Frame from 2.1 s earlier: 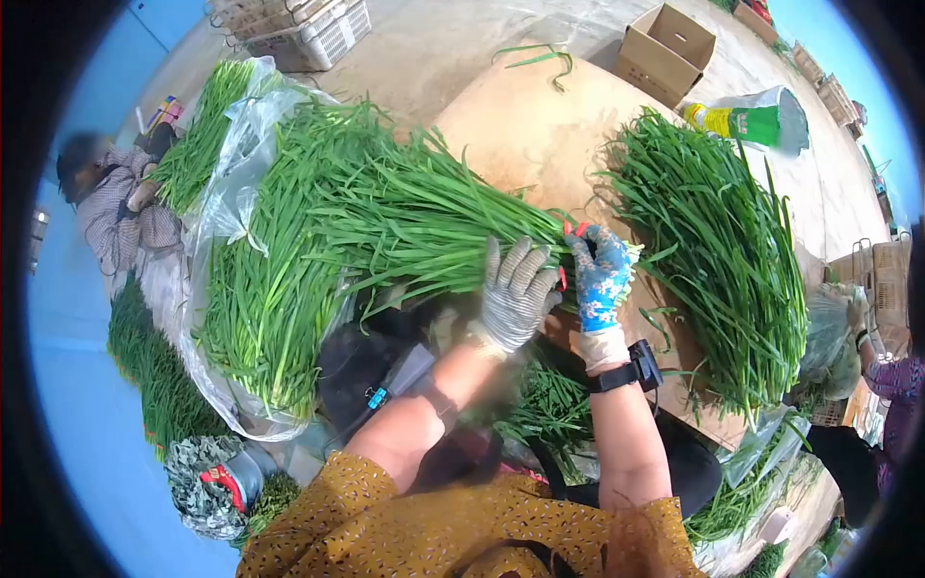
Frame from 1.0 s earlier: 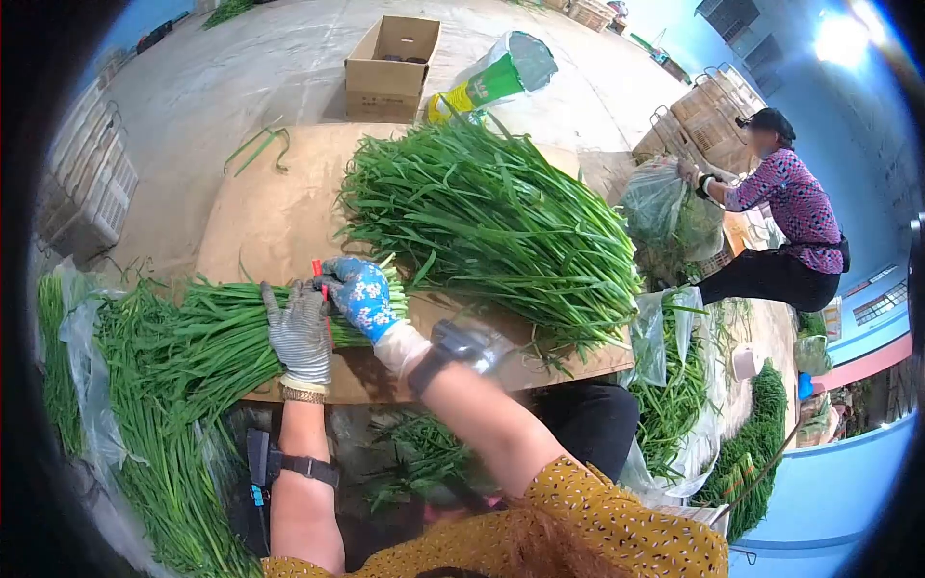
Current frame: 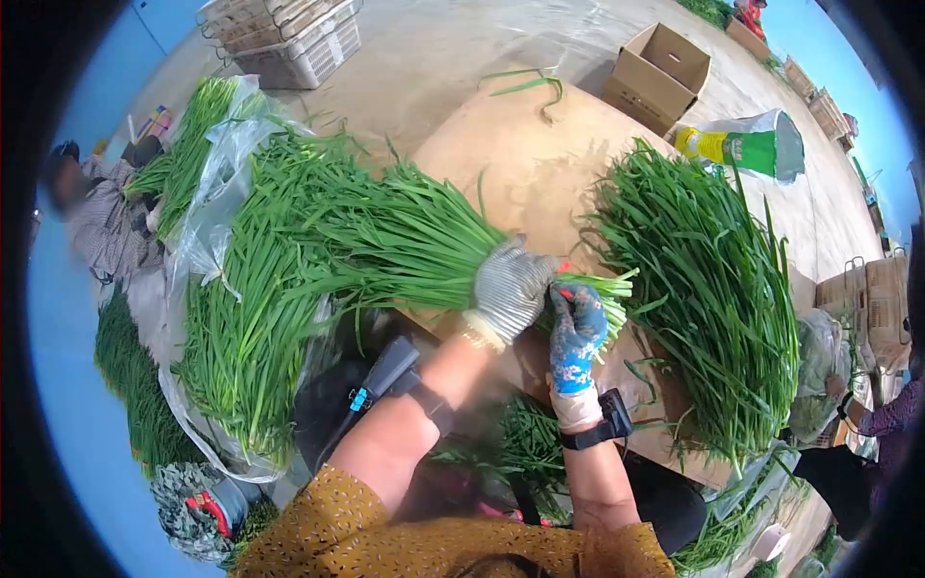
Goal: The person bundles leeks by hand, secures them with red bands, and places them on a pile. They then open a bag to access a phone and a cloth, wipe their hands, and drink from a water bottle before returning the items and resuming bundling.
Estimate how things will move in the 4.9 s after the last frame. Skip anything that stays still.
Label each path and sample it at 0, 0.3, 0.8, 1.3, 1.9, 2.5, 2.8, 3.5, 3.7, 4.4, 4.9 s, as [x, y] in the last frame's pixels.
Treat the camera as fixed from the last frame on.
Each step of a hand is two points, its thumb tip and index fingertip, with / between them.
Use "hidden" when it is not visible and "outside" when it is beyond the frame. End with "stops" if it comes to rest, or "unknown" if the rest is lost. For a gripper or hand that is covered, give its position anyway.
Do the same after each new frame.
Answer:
bundle of green leeks: [460, 260] [457, 259] [443, 249] [438, 263] [443, 269] [429, 270] [446, 269] [427, 259] stops
red band: [565, 270] [558, 278] [558, 290] hidden hidden [506, 320] [547, 264] [535, 306] [532, 319] [539, 306] [537, 305]
left hand: [546, 272]/[552, 272] [547, 277]/[550, 277] [548, 287]/[551, 283] [578, 293]/[571, 288] [587, 315]/[585, 311] [577, 336]/[576, 332] [562, 328]/[562, 324] [525, 284]/[533, 271] [517, 307]/[534, 307] [552, 274]/[551, 272] [536, 291]/[533, 281]
right hand: [552, 295]/[557, 290] [550, 307]/[550, 301] [531, 325]/[526, 315] [504, 329]/[506, 320] [522, 354]/[521, 343] [513, 318]/[510, 293] [546, 267]/[551, 255] [569, 306]/[578, 283] [550, 282]/[554, 263] [527, 310]/[527, 296] [571, 275]/[574, 275]

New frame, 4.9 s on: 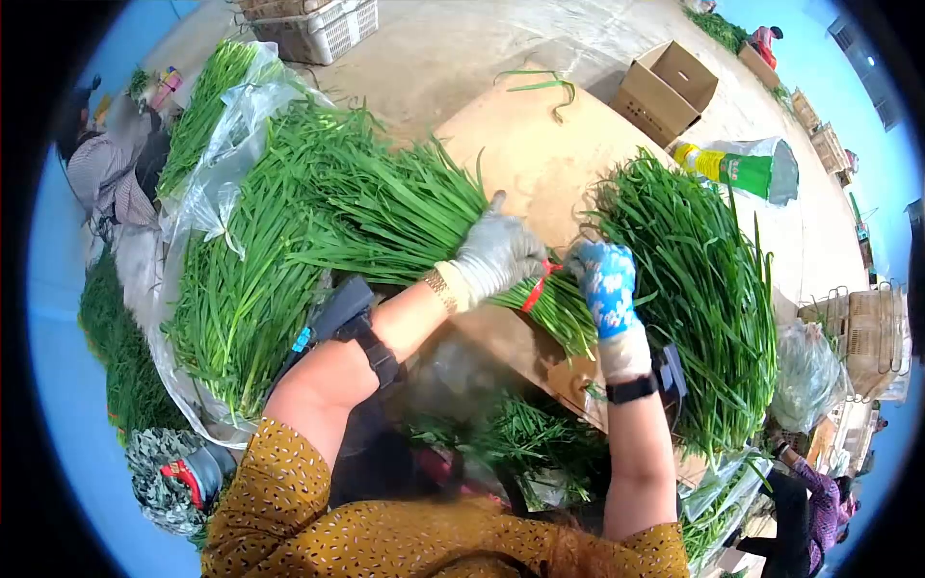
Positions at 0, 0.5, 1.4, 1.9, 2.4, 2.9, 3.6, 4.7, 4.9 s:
bundle of green leeks: [445, 231] [441, 217] [517, 323] [505, 347] [503, 354] [482, 352] [432, 343] outside outside
red band: [538, 288] [540, 328] [543, 412] [507, 429] [492, 444] [471, 463] [472, 465] [235, 569] outside
left hand: [538, 273]/[536, 264] [559, 255]/[554, 250] [466, 424]/[506, 409] [492, 423]/[505, 401] [483, 426]/[496, 411] [450, 446]/[455, 418] [394, 541]/[400, 475] outside outside
right hand: [571, 263]/[574, 263] [521, 285]/[531, 266] [545, 442]/[530, 424] [556, 404]/[555, 383] [596, 427]/[592, 418] [553, 389]/[546, 376] [311, 512]/[268, 484] [247, 487]/[241, 477] [238, 493]/[232, 484]

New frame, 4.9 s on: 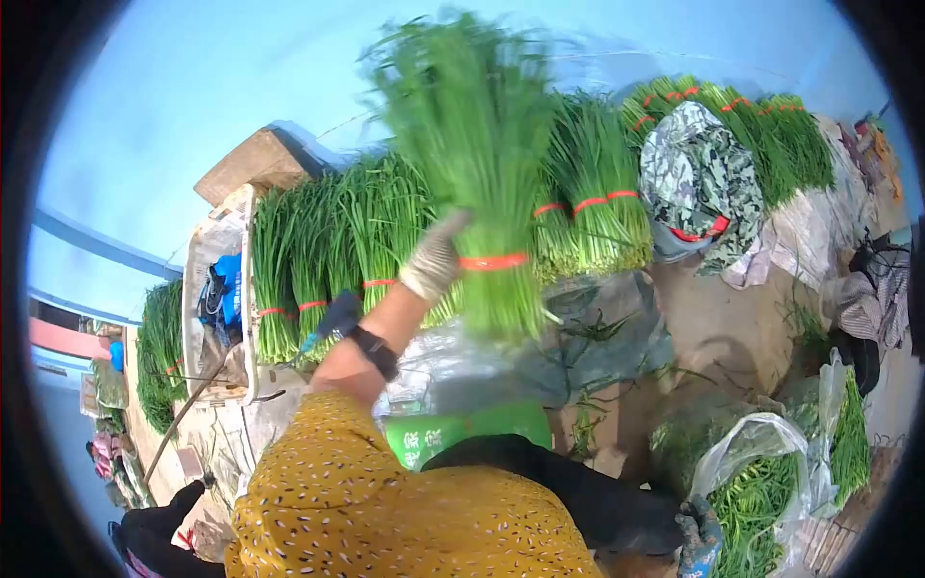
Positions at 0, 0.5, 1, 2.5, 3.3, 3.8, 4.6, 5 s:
bundle of green leeks: [481, 173] [290, 119] [412, 219] [452, 205] [426, 218] stops
red band: [493, 262] [321, 146] [436, 259] [465, 251] [434, 254] stops
left hand: [471, 212]/[495, 201] [290, 129]/[308, 125] [431, 223]/[435, 228] [462, 169]/[453, 170] [605, 362]/[613, 359] [614, 298]/[625, 290] [624, 359]/[620, 331] [628, 444]/[639, 425]
right hand: [688, 520]/[695, 500] [697, 494]/[701, 474] [676, 504]/[682, 487] [667, 506]/[671, 492] [660, 505]/[662, 492] [657, 513]/[658, 501] [630, 536]/[628, 530] [639, 537]/[639, 530]

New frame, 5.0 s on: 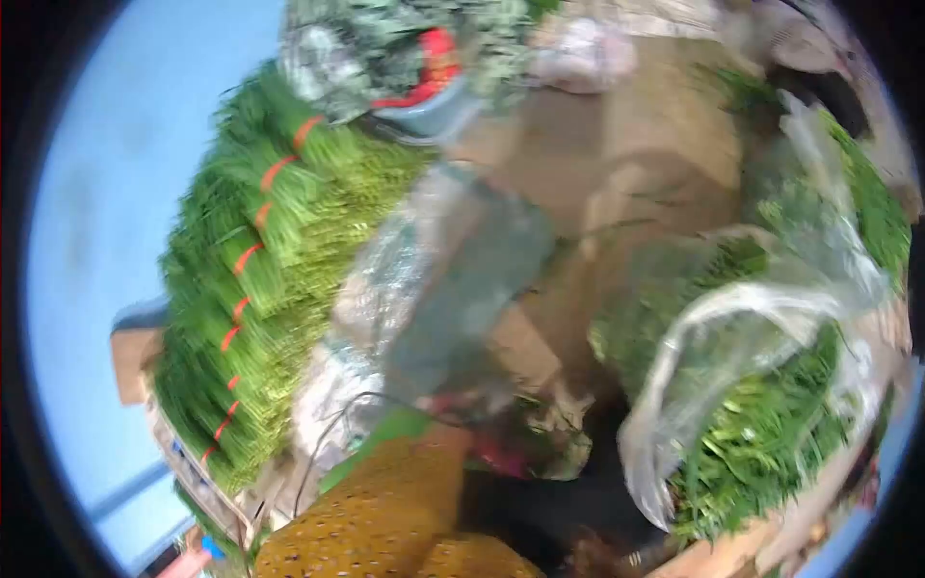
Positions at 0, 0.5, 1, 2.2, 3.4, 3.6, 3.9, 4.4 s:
left hand: [569, 371]/[570, 339] [435, 336]/[434, 315] [539, 452]/[549, 442] outside outside outside outside [238, 323]/[233, 282]
right hand: [596, 531]/[600, 513] outside outside outside outside outside outside [379, 306]/[390, 251]

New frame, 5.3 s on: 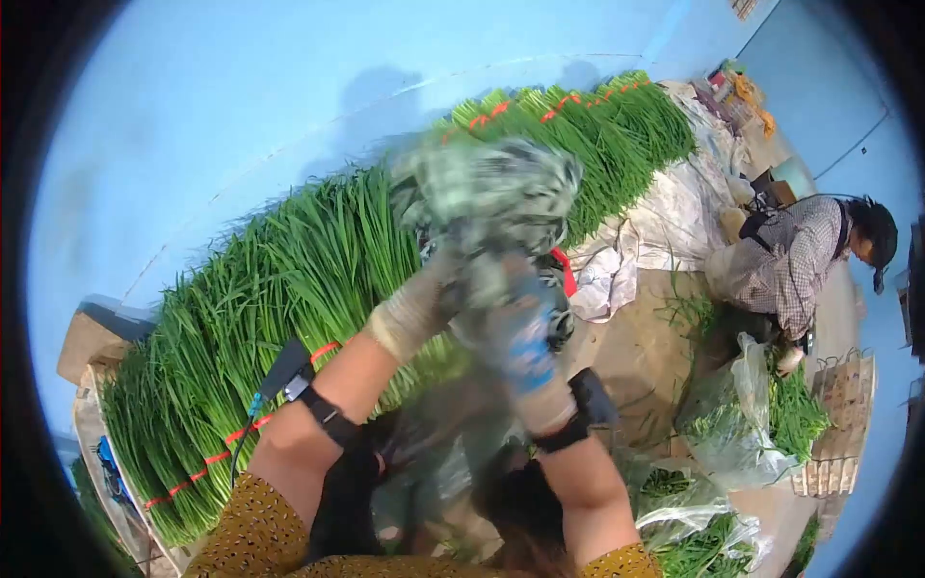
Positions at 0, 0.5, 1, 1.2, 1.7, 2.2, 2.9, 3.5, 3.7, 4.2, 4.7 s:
green camouflage jacket: [488, 210] [208, 209] [320, 275] [304, 273] stops
red bag: [562, 272] [562, 272] [497, 269] [499, 266] [499, 260] [489, 254] [469, 260] [458, 257] [451, 254] [441, 240] [436, 246]
left hand: [447, 249]/[471, 244] [103, 286]/[130, 241] [309, 319]/[263, 272] [310, 286]/[265, 218] [483, 317]/[492, 290] [461, 335]/[461, 304] [463, 355]/[471, 331] [477, 310]/[463, 295] [473, 307]/[455, 299] [470, 311]/[448, 303] [477, 300]/[462, 296]
right hand: [507, 282]/[507, 249] [426, 440]/[415, 403] [521, 299]/[527, 269] [509, 322]/[514, 290] [509, 351]/[504, 321] [504, 283]/[497, 271] [532, 308]/[541, 291] [514, 316]/[522, 303] [515, 300]/[516, 287] [495, 283]/[496, 282] [604, 244]/[604, 238]

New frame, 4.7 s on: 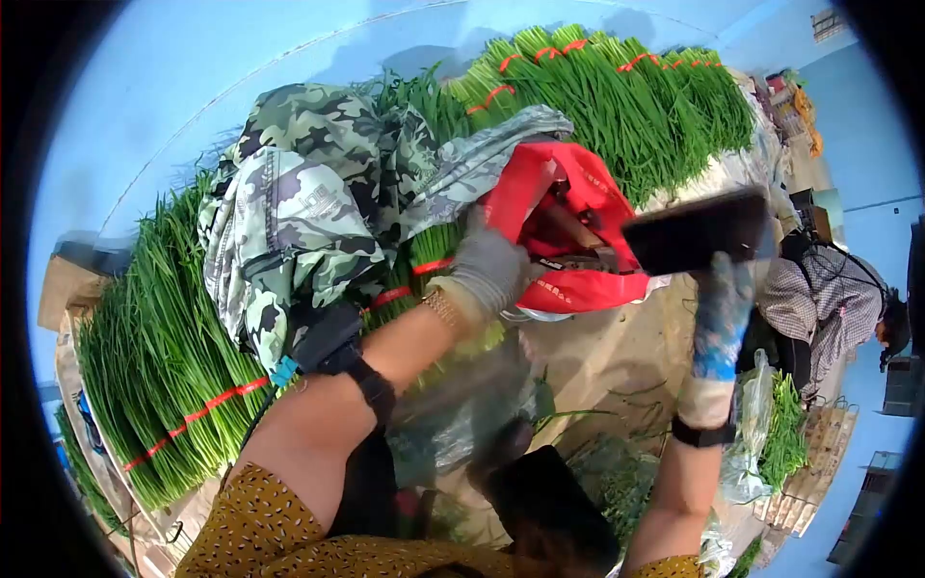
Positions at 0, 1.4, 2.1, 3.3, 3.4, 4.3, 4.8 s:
red bag: [564, 231] [551, 452] stops
black smartphone: [697, 234] [626, 332] [653, 544] outside outside outside outside
brown camouflage pouch: [571, 234] [587, 244] [376, 521] outside outside outside outside
left hand: [538, 274]/[517, 263] [580, 229]/[569, 230] outside/[275, 521] outside outside outside outside
right hand: [716, 256]/[710, 244] [642, 319]/[637, 303] [681, 529]/[659, 508] outside outside outside outside

